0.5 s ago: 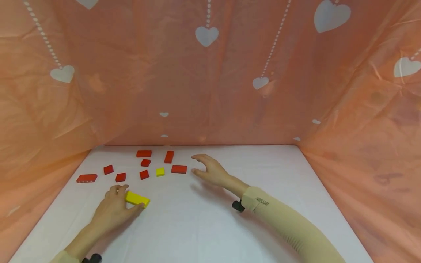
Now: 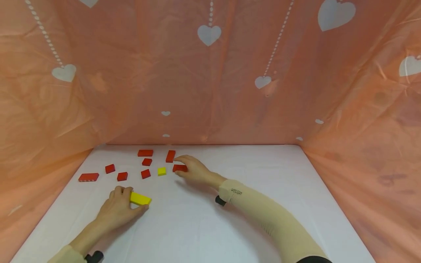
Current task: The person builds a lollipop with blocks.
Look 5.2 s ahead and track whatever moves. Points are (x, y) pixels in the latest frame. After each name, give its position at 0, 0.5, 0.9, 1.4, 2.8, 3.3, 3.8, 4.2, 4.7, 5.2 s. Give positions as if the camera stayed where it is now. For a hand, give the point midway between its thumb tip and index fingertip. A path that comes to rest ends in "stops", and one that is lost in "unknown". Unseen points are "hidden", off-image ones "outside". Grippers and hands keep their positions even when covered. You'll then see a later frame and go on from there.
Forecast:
long yellow block: (139, 199) (139, 198) (139, 198) (139, 199) (162, 192) (183, 192) (202, 196) (214, 202) (220, 208) (220, 209)
small yellow block: (162, 171) (162, 171) (162, 171) (162, 171) (178, 167) (195, 166) (210, 169) (218, 175) (220, 180) (219, 184)
left hand: (137, 201) (137, 201) (136, 202) (137, 202) (162, 192) (183, 192) (203, 197) (213, 203) (218, 210) (218, 211)
right hand: (172, 167) (164, 169) (162, 169) (160, 170) (175, 168) (193, 167) (209, 170) (217, 176) (219, 180) (218, 184)

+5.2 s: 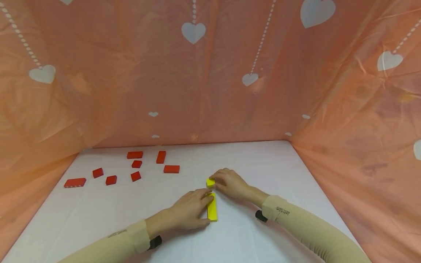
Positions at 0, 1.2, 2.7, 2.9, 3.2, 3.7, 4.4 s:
left hand: (210, 210) (208, 214) (207, 213) (207, 213) (207, 213) (192, 188) (166, 169)
right hand: (209, 183) (208, 187) (208, 189) (208, 189) (209, 188) (213, 185) (210, 199)

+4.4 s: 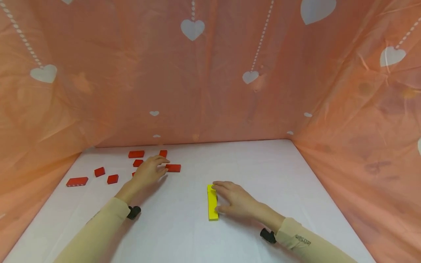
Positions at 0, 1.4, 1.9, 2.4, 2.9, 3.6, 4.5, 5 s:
rectangular red block: (173, 168) (174, 168) (178, 167) (193, 167) (207, 174) (212, 179) stops
left hand: (166, 167) (168, 169) (172, 169) (188, 170) (202, 176) (207, 181) stops

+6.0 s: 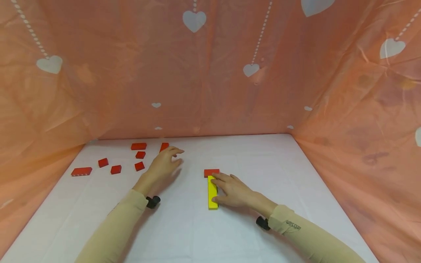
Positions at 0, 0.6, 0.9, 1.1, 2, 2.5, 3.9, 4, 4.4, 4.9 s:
small square red block: (139, 166) (139, 166) (139, 166) (139, 165) (161, 160) (181, 160) (207, 165) stops
left hand: (180, 157) (143, 159) (138, 165) (137, 166) (158, 160) (180, 161) (206, 165) stops

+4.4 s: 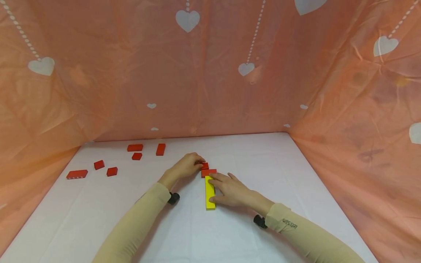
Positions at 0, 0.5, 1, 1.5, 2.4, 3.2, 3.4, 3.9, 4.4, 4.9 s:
small square red block: (137, 156) (137, 156) (137, 156) (137, 156) (137, 156) (138, 156) (138, 156) (144, 153) (164, 149) (184, 152)
left hand: (202, 165) (202, 166) (202, 164) (180, 153) (136, 152) (133, 157) (134, 157) (140, 154) (159, 150) (181, 154)

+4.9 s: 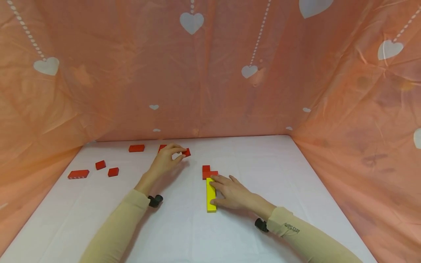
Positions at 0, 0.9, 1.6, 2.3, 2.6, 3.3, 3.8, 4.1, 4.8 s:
small square red block: (186, 153) (212, 163) (214, 167) stops
left hand: (183, 155) (209, 165) (212, 168) (212, 165) (213, 166) (212, 167) (204, 158) (191, 152) (165, 147)

